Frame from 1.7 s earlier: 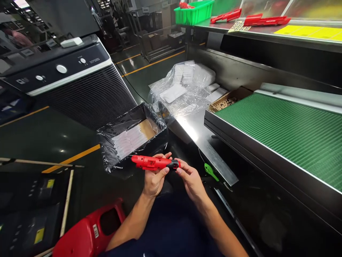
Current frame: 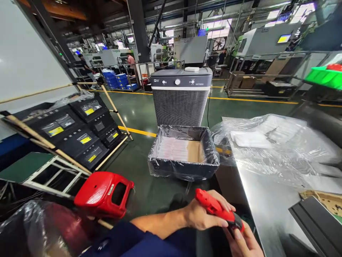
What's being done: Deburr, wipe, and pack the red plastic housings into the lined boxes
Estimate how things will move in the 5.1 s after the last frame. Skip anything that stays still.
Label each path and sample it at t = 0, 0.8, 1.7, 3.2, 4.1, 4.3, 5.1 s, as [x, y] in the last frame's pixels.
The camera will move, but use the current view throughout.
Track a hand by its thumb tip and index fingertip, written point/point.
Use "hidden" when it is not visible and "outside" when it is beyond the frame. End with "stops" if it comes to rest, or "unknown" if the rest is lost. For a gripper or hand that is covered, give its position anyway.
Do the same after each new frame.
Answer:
red plastic housing with black collar: [219, 211] [212, 190] [208, 203] [219, 200] [211, 190] [210, 190] [219, 183]
left hand: [233, 230]/[226, 211] [223, 204]/[214, 187] [220, 216]/[221, 209] [234, 223]/[224, 201] [220, 203]/[212, 184] [219, 203]/[212, 184] [224, 182]/[224, 177]

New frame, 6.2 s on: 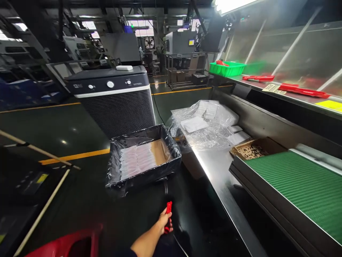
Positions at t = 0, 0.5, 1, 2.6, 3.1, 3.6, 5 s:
red plastic housing with black collar: [168, 216] [168, 229] [169, 222] [161, 214] hidden hidden [204, 173]
green-handled deburring tool: hidden hidden outside outside [216, 245] [232, 231] [232, 231]
left hand: [175, 211]/[171, 206] [174, 230]/[174, 221] [175, 220]/[173, 221] [167, 206]/[168, 210] unknown

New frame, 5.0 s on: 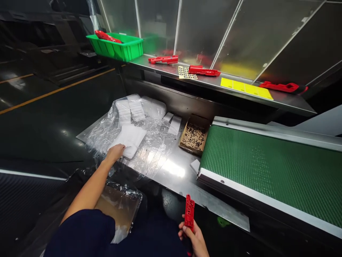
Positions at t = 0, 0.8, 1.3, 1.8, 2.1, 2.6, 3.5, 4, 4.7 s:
red plastic housing with black collar: [189, 221] [191, 226] [191, 213] [195, 214] [186, 217] [186, 218] [185, 244] [181, 242] [182, 244]
white foam sleeve: [128, 140] [132, 143] [162, 207] [164, 216] [175, 226] [173, 214] [183, 212] [179, 244] [183, 245]
left hand: [123, 149]/[124, 150] [129, 148]/[128, 148] [154, 186]/[149, 180] [151, 195]/[147, 191] [184, 245]/[174, 222] [166, 204]/[167, 206] [182, 235]/[183, 236] [176, 237]/[178, 235] outside
right hand: [183, 224]/[182, 219] [182, 228]/[180, 225] [180, 218]/[176, 211] [179, 221]/[184, 214] [174, 222]/[177, 224] [180, 225]/[179, 223] [182, 232]/[180, 229] [180, 247]/outside outside

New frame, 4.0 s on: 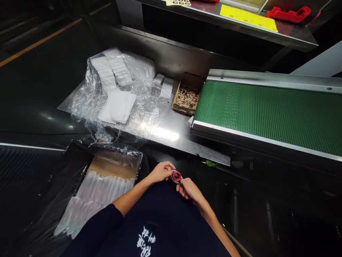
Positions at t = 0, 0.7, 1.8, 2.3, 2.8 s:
red plastic housing with black collar: [176, 176] [177, 174] [127, 224] hidden hidden
white foam sleeve: [175, 178] [178, 175] [127, 224] [72, 193] hidden
left hand: [173, 174]/[174, 173] [177, 186]/[176, 184] [129, 223]/[130, 217] [67, 201]/[73, 193] [94, 173]/[92, 172]
right hand: [176, 180]/[178, 190] [181, 183]/[186, 191] [165, 217]/[168, 222] [146, 214]/[148, 220] [146, 230]/[146, 234]

